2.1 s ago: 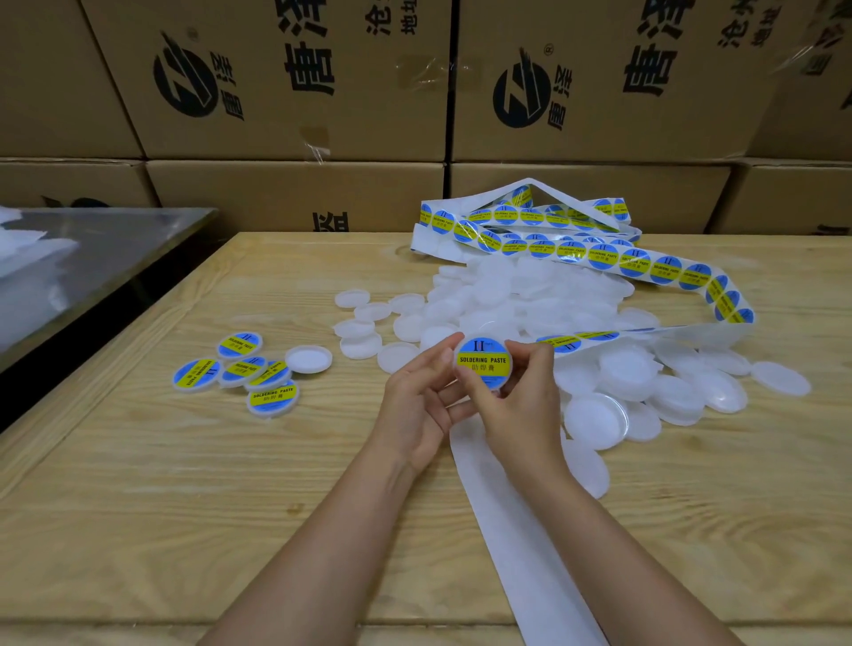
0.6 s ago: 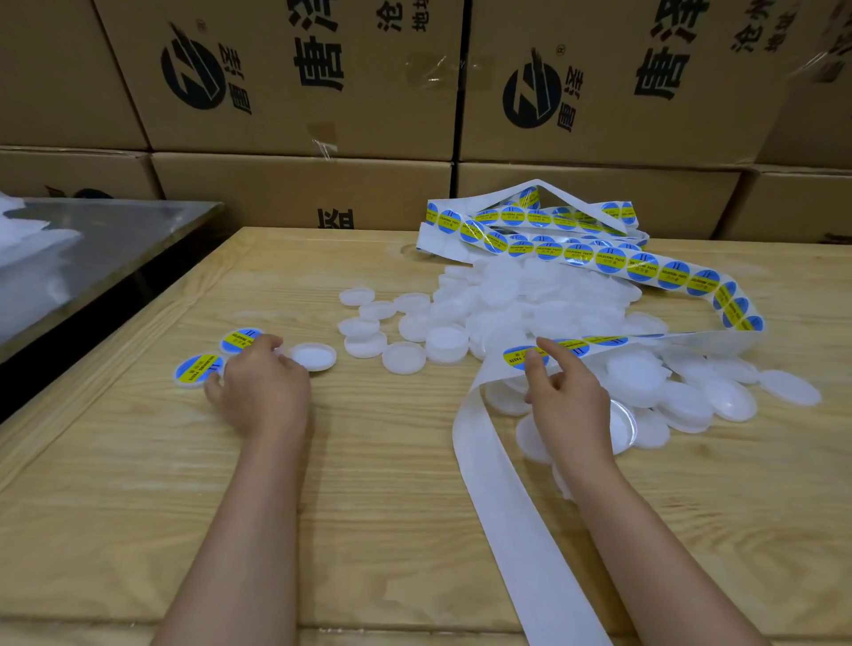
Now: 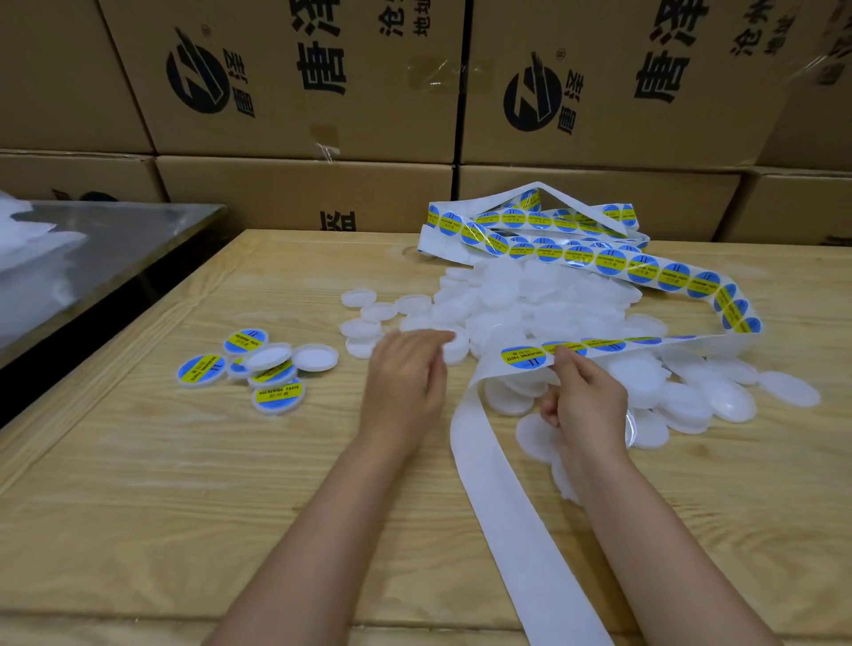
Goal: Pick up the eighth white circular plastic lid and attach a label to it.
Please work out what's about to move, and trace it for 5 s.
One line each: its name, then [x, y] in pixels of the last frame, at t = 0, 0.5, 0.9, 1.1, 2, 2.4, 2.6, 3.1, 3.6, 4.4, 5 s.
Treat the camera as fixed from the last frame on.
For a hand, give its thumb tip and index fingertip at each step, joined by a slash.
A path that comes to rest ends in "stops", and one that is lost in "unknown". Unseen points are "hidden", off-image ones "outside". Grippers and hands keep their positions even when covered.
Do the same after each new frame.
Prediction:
white plastic lid: [405, 357] [405, 357] [405, 357] [405, 357] [406, 357] [406, 357] [406, 357] [431, 346] [474, 359] [488, 380] [488, 384]
long strip of labels: [562, 349] [537, 354] [525, 362] [531, 361] [565, 360] [590, 358] stops
round blue and yellow label: [524, 357] [506, 384] [499, 388] [498, 390] [465, 350] [487, 357] [507, 343] [520, 311] [524, 310] [494, 369] [489, 380]
left hand: [432, 355]/[447, 338] [492, 386]/[509, 343] [495, 387]/[495, 366] [493, 387]/[491, 368] [448, 355]/[440, 355] [448, 352]/[449, 329] [391, 363]/[393, 334] [401, 339]/[411, 341] [448, 341]/[465, 345] [463, 357]/[485, 370] [466, 359]/[486, 375]
right hand: [557, 355]/[550, 346] [526, 373]/[516, 340] [507, 375]/[503, 351] [508, 365]/[506, 363] [528, 366]/[528, 337] [506, 360]/[508, 365] [525, 351]/[525, 355] [512, 356]/[528, 326] [500, 364]/[526, 324] [514, 360]/[509, 374] [508, 367]/[509, 385]

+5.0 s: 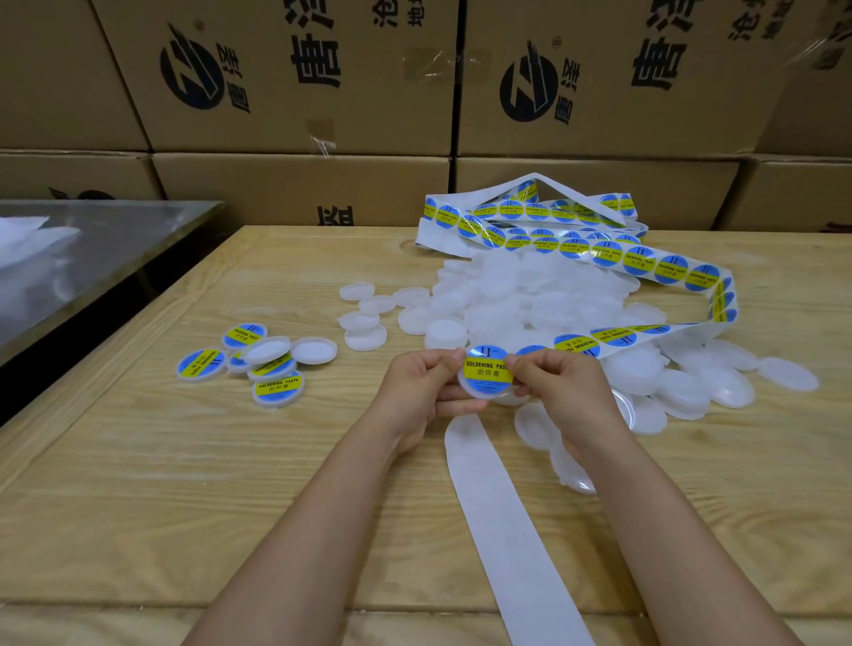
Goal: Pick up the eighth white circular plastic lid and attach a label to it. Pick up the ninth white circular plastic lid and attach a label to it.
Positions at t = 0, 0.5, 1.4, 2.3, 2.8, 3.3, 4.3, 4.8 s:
white plastic lid: [486, 373] [485, 372] [489, 367] [487, 359] [483, 355] [345, 321] [319, 330] [319, 330]
long strip of labels: [580, 345] [580, 345] [580, 345] [580, 345] [580, 345] [567, 342] [566, 335] [527, 340]
round blue and yellow label: [487, 369] [485, 371] [488, 368] [486, 361] [485, 358] [348, 322] hidden hidden
round blue and yellow label: hidden hidden hidden hidden hidden [541, 350] [530, 349] [494, 366]
left hand: [464, 349]/[484, 364] [465, 348]/[485, 363] [466, 350]/[486, 355] [463, 341]/[488, 352] [457, 334]/[484, 350] [335, 312]/[343, 319] [441, 350]/[448, 321] [495, 375]/[506, 321]
right hand: [506, 356]/[506, 374] [502, 355]/[505, 373] [505, 340]/[512, 359] [509, 338]/[516, 364] [449, 367]/[506, 353] [529, 347]/[530, 338] [533, 368]/[588, 314] [501, 381]/[510, 318]

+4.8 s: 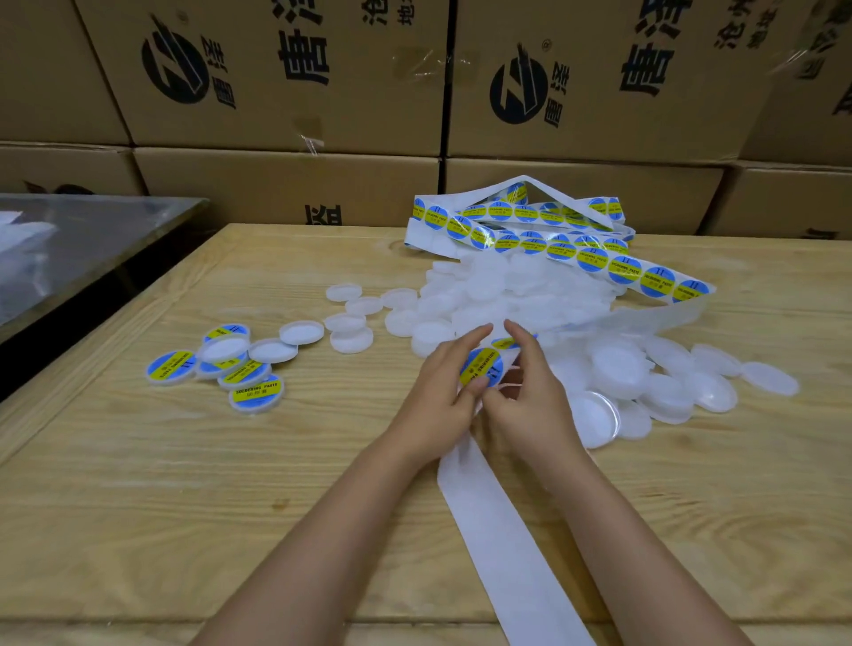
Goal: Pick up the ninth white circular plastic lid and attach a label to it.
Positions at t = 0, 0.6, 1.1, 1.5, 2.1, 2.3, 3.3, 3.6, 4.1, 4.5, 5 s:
white plastic lid: [351, 341] [351, 341] [351, 341] [351, 341] [355, 339] [363, 349] [476, 347] [467, 362] [465, 367] [469, 373] [470, 372]
long strip of labels: [513, 344] [513, 352] [541, 350] [550, 349] [568, 346] stops
round blue and yellow label: [481, 369] [479, 372] [471, 374] [457, 343] [485, 339] [485, 340] [529, 294] [524, 283] [477, 356] [474, 369] [474, 371]
left hand: [482, 378]/[493, 324] [475, 381]/[474, 357] [454, 360]/[457, 360] [438, 347]/[433, 346] [342, 361]/[340, 344] [355, 357]/[356, 356] [449, 356]/[471, 357] [446, 350]/[474, 352] [445, 354]/[469, 355] [452, 359]/[478, 364] [454, 360]/[477, 365]
right hand: [487, 384]/[497, 320] [504, 365]/[488, 348] [529, 366]/[518, 348] [496, 354]/[497, 338] [502, 347]/[503, 351] [502, 346]/[503, 350] [492, 349]/[523, 308] [487, 350]/[518, 303] [495, 347]/[493, 355] [490, 356]/[489, 371] [488, 359]/[491, 374]

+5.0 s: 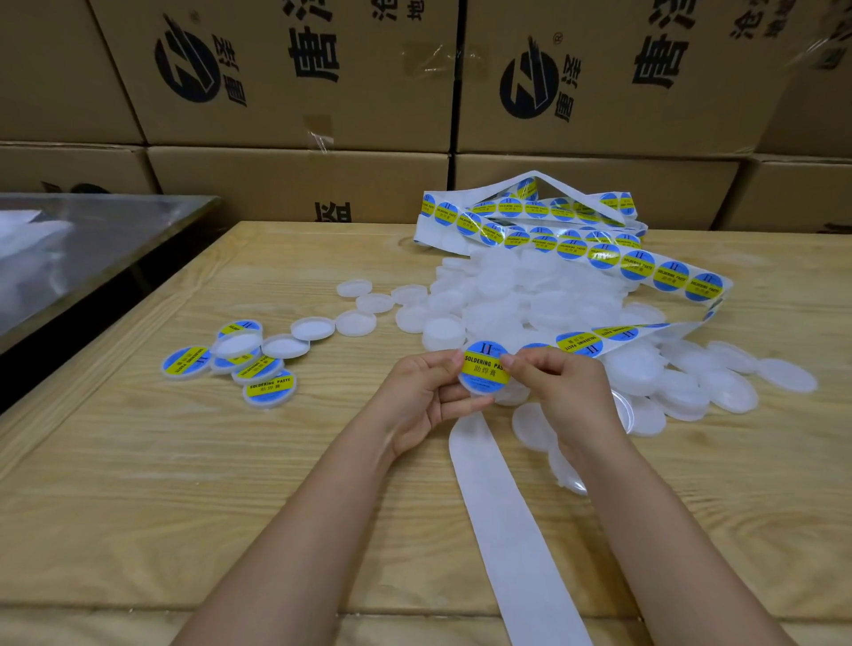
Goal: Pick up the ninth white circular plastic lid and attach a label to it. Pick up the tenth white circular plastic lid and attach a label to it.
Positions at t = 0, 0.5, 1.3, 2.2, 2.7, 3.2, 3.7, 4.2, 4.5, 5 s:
white plastic lid: [483, 368] [484, 366] [496, 367] [489, 358] [453, 329] [262, 315] [262, 320] [260, 330] stops
long strip of labels: [580, 344] [580, 344] [580, 344] [580, 344] [580, 344] [580, 344] [573, 340] [529, 331] [514, 343] [517, 335]
round blue and yellow label: [486, 366] [486, 365] [498, 368] [495, 361] [461, 337] hidden hidden hidden hidden hidden
round blue and yellow label: hidden hidden hidden hidden [546, 344] [546, 344] [545, 350] [499, 353] [487, 363] [484, 374]
left hand: [465, 355]/[489, 361] [466, 350]/[491, 358] [481, 359]/[509, 360] [473, 354]/[503, 353] [435, 328]/[462, 333] [263, 335]/[262, 337] [310, 323]/[307, 302] [474, 361]/[493, 312] [482, 362]/[495, 332] [491, 367]/[488, 357]
right hand: [500, 354]/[504, 370] [498, 352]/[505, 368] [504, 332]/[519, 355] [518, 334]/[520, 359] [452, 364]/[496, 324] [517, 348]/[526, 325] [547, 357]/[578, 318] [511, 368]/[520, 309] [493, 367]/[508, 318] [509, 349]/[499, 332]

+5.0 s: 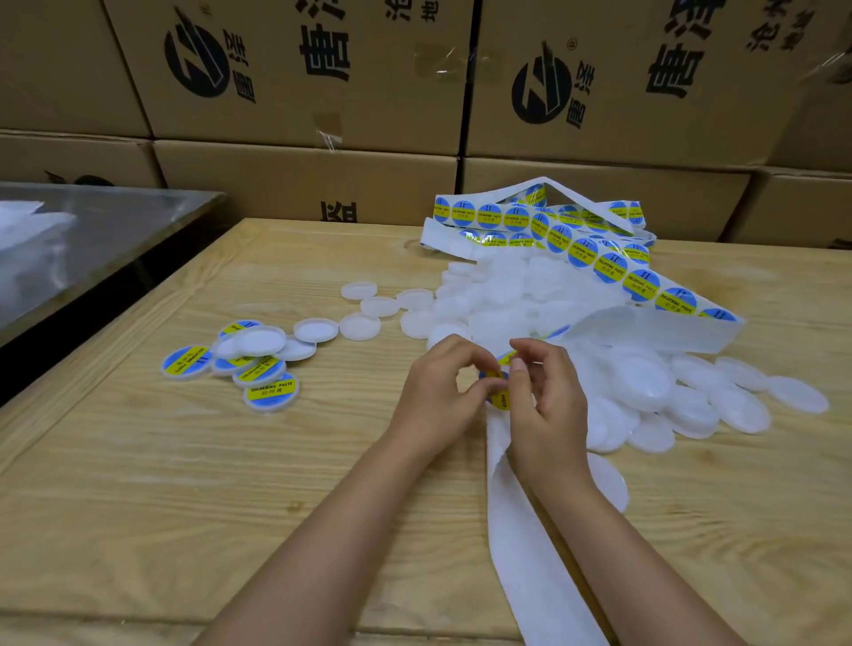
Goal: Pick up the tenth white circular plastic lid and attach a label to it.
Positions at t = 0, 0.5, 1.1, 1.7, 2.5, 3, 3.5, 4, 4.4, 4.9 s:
white plastic lid: [359, 326] [359, 326] [359, 326] [381, 347] [491, 353] [491, 362] [492, 368] stops
long strip of labels: [530, 349] [566, 356] [591, 351] stops
round blue and yellow label: [495, 389] [475, 341] [498, 344] [506, 335] [538, 308] [523, 336] [496, 363] [493, 369] stops
left hand: [498, 378]/[496, 368] [458, 341]/[455, 341] [449, 337]/[447, 307] [379, 352]/[380, 353] [462, 357]/[487, 354] [463, 357]/[481, 360] [466, 356]/[485, 364] [467, 360]/[485, 369] stops
right hand: [519, 361]/[509, 343] [534, 380]/[526, 361] [514, 353]/[516, 357] [521, 349]/[518, 353] [497, 360]/[534, 324] [544, 335]/[537, 345] [515, 349]/[508, 367] [512, 355]/[511, 377] [508, 356]/[510, 372] [510, 365]/[520, 378]

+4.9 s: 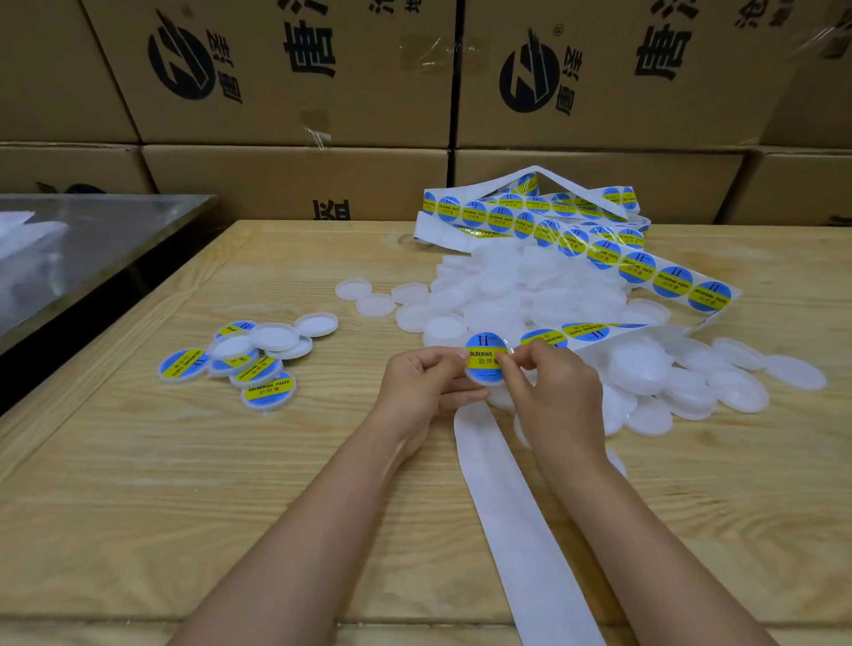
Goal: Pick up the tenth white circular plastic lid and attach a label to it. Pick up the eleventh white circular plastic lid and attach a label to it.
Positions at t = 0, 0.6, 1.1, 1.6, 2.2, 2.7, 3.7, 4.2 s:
white plastic lid: [487, 360] [499, 365] [491, 356] [489, 351] [476, 361] [341, 306] [277, 356] [277, 356]
long strip of labels: [583, 333] [583, 333] [583, 333] [583, 333] [583, 333] [565, 339] [553, 334] [521, 337]
round blue and yellow label: hidden hidden hidden hidden [547, 344] [539, 345] [519, 352] [492, 362]
left hand: [467, 354]/[477, 359] [479, 359]/[492, 365] [469, 356]/[482, 366] [467, 344]/[484, 349] [470, 341]/[482, 345] [344, 308]/[344, 301] [428, 346]/[444, 325] [478, 367]/[497, 328]
right hand: [505, 354]/[515, 367] [516, 335]/[530, 355] [472, 347]/[510, 348] [517, 337]/[518, 354] [460, 367]/[495, 345] [546, 343]/[547, 326] [538, 356]/[556, 317] [502, 360]/[506, 330]

